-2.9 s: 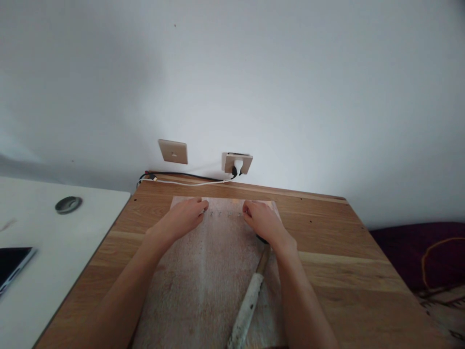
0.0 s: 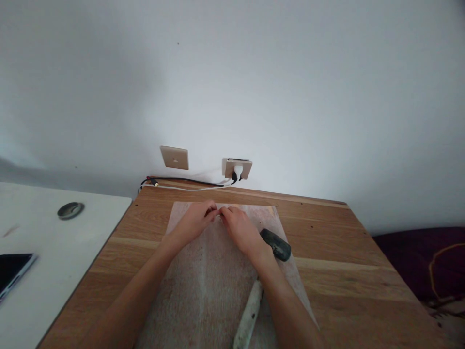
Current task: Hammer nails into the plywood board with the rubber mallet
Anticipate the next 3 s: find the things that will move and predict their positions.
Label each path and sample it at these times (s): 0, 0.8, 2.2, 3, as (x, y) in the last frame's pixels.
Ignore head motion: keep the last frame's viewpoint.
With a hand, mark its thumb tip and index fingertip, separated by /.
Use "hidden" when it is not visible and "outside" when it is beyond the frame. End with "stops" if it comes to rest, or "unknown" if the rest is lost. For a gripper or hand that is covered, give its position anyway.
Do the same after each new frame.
plywood board: (217, 275) (217, 275) (217, 275) (208, 270)
bunch of small nails: hidden (214, 213) hidden (198, 266)
left hand: (219, 211)/(215, 218) (216, 201)/(213, 206) (213, 269)/(223, 274) (155, 314)/(158, 292)
right hand: (225, 216)/(219, 218) (221, 220)/(212, 216) (262, 253)/(249, 249) (278, 319)/(277, 295)

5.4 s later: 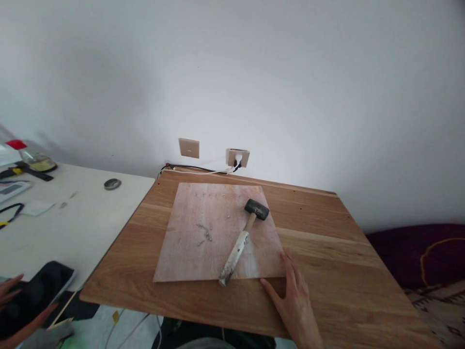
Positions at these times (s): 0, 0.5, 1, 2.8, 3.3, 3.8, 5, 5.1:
plywood board: (219, 229) (219, 229) (219, 229) (219, 229) (219, 229) (223, 228) (194, 219) (195, 218)

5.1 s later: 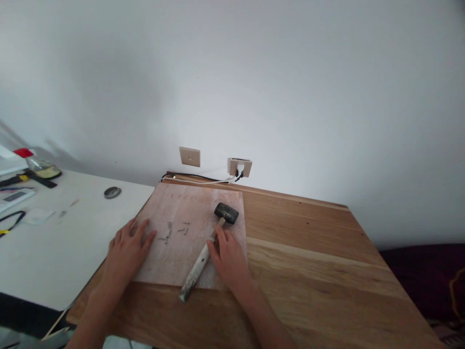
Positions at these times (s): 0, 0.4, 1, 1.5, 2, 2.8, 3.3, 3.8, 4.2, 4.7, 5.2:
plywood board: (193, 231) (200, 239) (251, 273) (258, 277) stops
rubber mallet: (209, 245) (209, 245) (209, 245) (209, 245) (209, 245) (312, 296) (314, 295) (320, 289) stops
left hand: (150, 232)/(147, 221) (157, 242)/(156, 229) (203, 271)/(206, 255) (227, 281)/(239, 272) (225, 271)/(236, 263) (223, 265)/(236, 263) (222, 261)/(232, 254) (248, 238)/(257, 237) (285, 233)/(294, 233) (288, 229)/(297, 231) (289, 231)/(299, 233)
right hand: (211, 240)/(213, 228) (245, 254)/(244, 247) (318, 290)/(316, 285) (276, 280)/(268, 272) (282, 276)/(276, 270) (303, 284)/(306, 295) (318, 285)/(298, 276) (312, 279)/(311, 267) stops

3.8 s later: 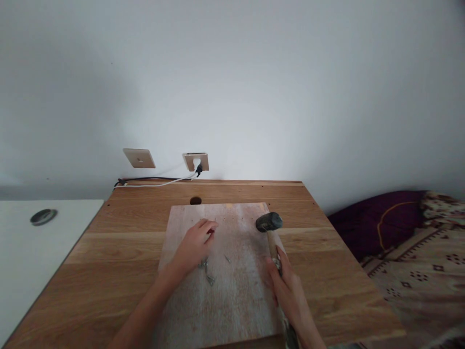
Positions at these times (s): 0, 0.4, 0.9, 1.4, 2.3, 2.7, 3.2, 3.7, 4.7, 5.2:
left hand: (210, 234)/(219, 231) (247, 220)/(254, 219) (250, 216)/(258, 216) (251, 217)/(260, 217) (250, 220)/(257, 213) (249, 220)/(257, 213) (250, 220)/(256, 211) (250, 221)/(255, 210) (240, 219)/(244, 219) (240, 217)/(245, 218)
right hand: (269, 258)/(272, 246) (270, 257)/(272, 247) (270, 257)/(272, 247) (271, 256)/(272, 246) (267, 257)/(265, 255) (276, 252)/(269, 247) (265, 248)/(262, 245) (265, 249)/(262, 246) (271, 253)/(268, 247) (266, 254)/(262, 247)

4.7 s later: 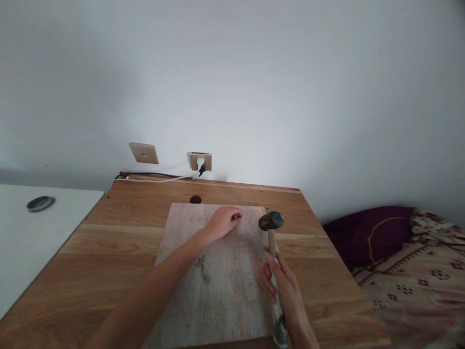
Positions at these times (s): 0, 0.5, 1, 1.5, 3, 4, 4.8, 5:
rubber mallet: (274, 266) (269, 264) (266, 264) (261, 260) (270, 272) (249, 259) (261, 267) (259, 267)
left hand: (238, 220)/(242, 221) (238, 219)/(243, 220) (237, 220)/(243, 221) (238, 221)/(244, 211) (228, 232)/(234, 230) (225, 222)/(230, 214) (222, 219)/(229, 217) (222, 218)/(227, 217)
right hand: (268, 255)/(264, 250) (263, 255)/(259, 249) (259, 254)/(255, 251) (252, 250)/(251, 249) (263, 263)/(259, 256) (239, 251)/(238, 252) (252, 257)/(250, 252) (249, 257)/(247, 251)

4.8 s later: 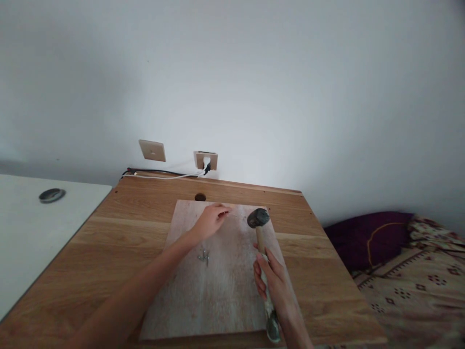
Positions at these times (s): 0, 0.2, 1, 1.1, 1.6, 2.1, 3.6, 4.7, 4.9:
rubber mallet: (264, 263) (262, 263) (243, 254) (243, 254) (249, 257) (252, 259) (245, 255) (241, 257) (244, 260)
left hand: (226, 216)/(234, 215) (226, 216)/(231, 216) (219, 220)/(224, 212) (214, 230)/(218, 226) (204, 262)/(207, 258) (203, 262)/(204, 261) (218, 218)/(222, 214) (213, 264)/(210, 257) (214, 263)/(210, 260)
right hand: (257, 252)/(253, 249) (254, 253)/(251, 248) (235, 246)/(233, 242) (234, 246)/(232, 242) (240, 249)/(239, 245) (242, 251)/(240, 247) (237, 248)/(234, 243) (232, 248)/(230, 243) (235, 253)/(233, 246)

